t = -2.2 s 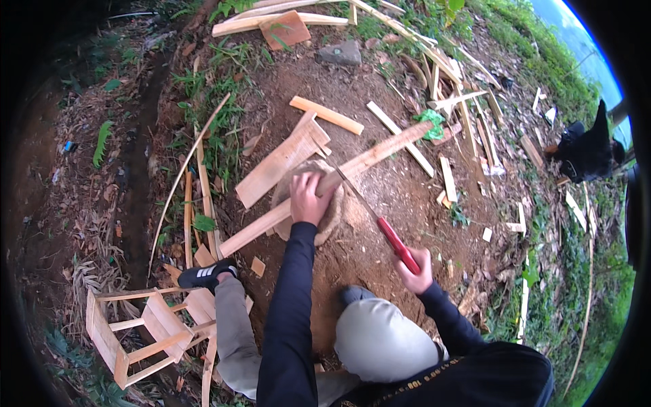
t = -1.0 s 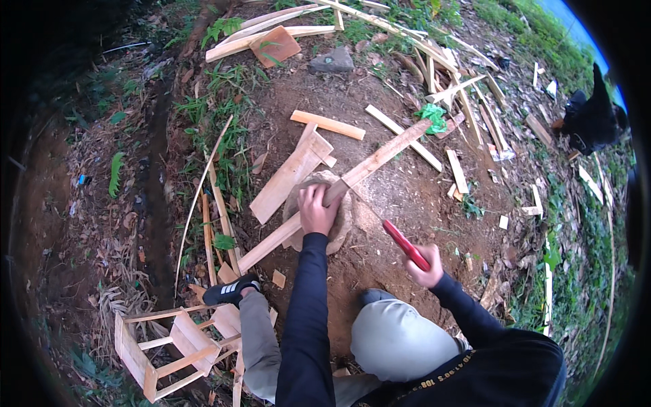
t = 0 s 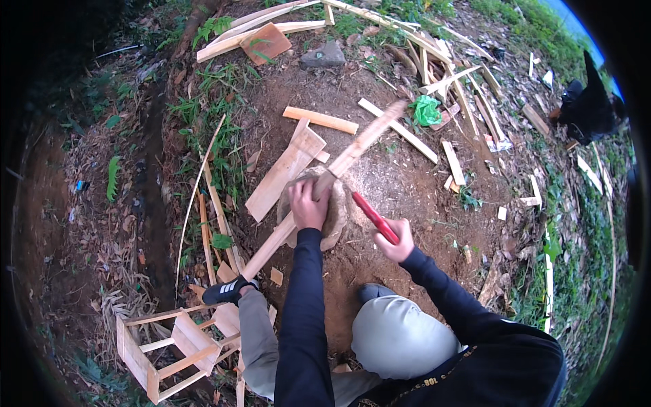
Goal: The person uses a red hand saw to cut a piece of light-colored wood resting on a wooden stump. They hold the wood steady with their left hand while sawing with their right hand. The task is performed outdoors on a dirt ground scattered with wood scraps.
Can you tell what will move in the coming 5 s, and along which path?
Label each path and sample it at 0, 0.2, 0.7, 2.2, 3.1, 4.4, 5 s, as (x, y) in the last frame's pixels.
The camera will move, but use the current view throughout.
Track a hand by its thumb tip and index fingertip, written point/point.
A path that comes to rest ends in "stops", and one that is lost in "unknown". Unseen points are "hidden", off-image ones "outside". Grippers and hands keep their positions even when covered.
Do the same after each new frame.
red-handled hand saw: (358, 199) (382, 221) (376, 212) (356, 193) (355, 187) (431, 207) (411, 212)
light wooden slat: (287, 226) (284, 225) (283, 225) (283, 225) (287, 229) (284, 222) (294, 271)
tapered wooden offcut: (369, 136) (373, 144) (375, 145) (363, 164) stops
left hand: (328, 188)/(315, 180) (328, 189)/(315, 181) (330, 192)/(317, 183) (325, 191)/(313, 184) (325, 187)/(311, 179) (316, 186)/(303, 178) (226, 229)/(247, 210)
right hand: (377, 234)/(384, 238) (402, 256)/(408, 261) (401, 248)/(403, 253) (379, 231)/(384, 236) (380, 221)/(387, 229) (446, 249)/(448, 255) (429, 246)/(431, 246)

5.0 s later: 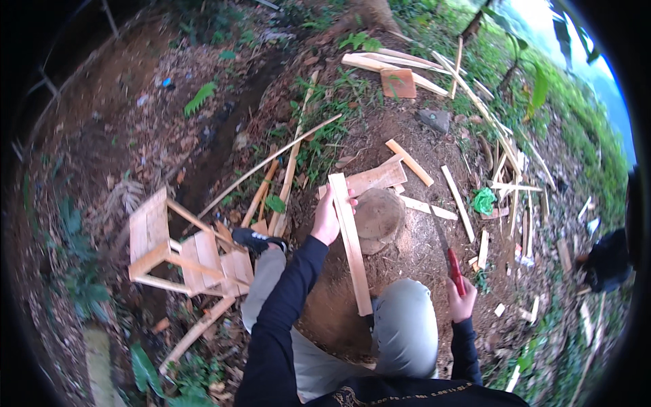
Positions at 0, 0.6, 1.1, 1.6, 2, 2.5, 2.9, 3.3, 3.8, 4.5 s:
red-handled hand saw: (449, 250) (443, 263) (452, 264) (448, 250) (445, 254) (443, 255) (430, 244) (417, 243) (424, 242) (434, 247)
light wooden slat: (351, 244) (329, 261) (351, 218) (345, 224) (347, 212) (349, 207) (342, 208) (345, 206) (346, 206) (353, 201)
left hand: (326, 185)/(346, 184) (300, 204)/(318, 208) (389, 207)/(374, 190) (369, 210)/(350, 196) (358, 209)/(344, 206) (370, 212)/(372, 209) (371, 211)/(372, 207) (379, 206)/(370, 208) (379, 204)/(369, 207) (382, 206)/(379, 202)
right hand: (449, 281)/(449, 282) (448, 281)/(452, 286) (460, 290)/(457, 299) (454, 282)/(450, 294) (450, 283)/(446, 295) (446, 284)/(441, 294) (433, 279)/(433, 286) (422, 272)/(421, 282) (430, 269)/(428, 279) (438, 275)/(435, 284)

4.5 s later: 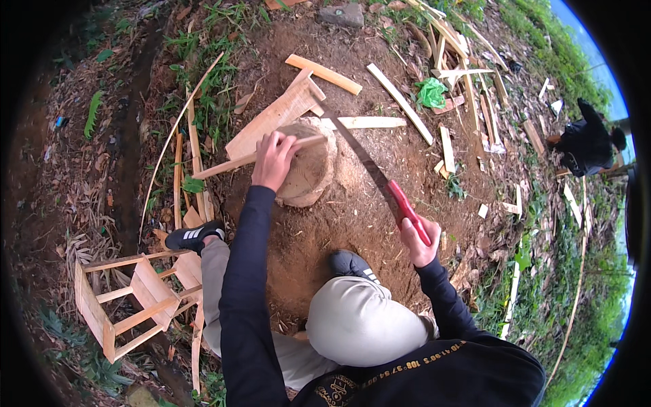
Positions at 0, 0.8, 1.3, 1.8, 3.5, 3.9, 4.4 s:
red-handled hand saw: (388, 182) (396, 173) (387, 188) (372, 181) (372, 170) (369, 176) (366, 179)
light wooden slat: (259, 156) (264, 147) (267, 148) (266, 152) (266, 151) (266, 158) (272, 172)
left hand: (299, 147)/(294, 142) (312, 144)/(304, 141) (311, 144)/(304, 139) (312, 142)/(303, 140) (313, 141)/(304, 141) (315, 148)/(308, 141) (322, 149)/(310, 137)
right hand: (404, 220)/(402, 230) (416, 212)/(413, 218) (398, 223)/(400, 232) (386, 219)/(388, 228) (379, 212)/(376, 216) (379, 213)/(375, 216) (375, 218)/(380, 224)

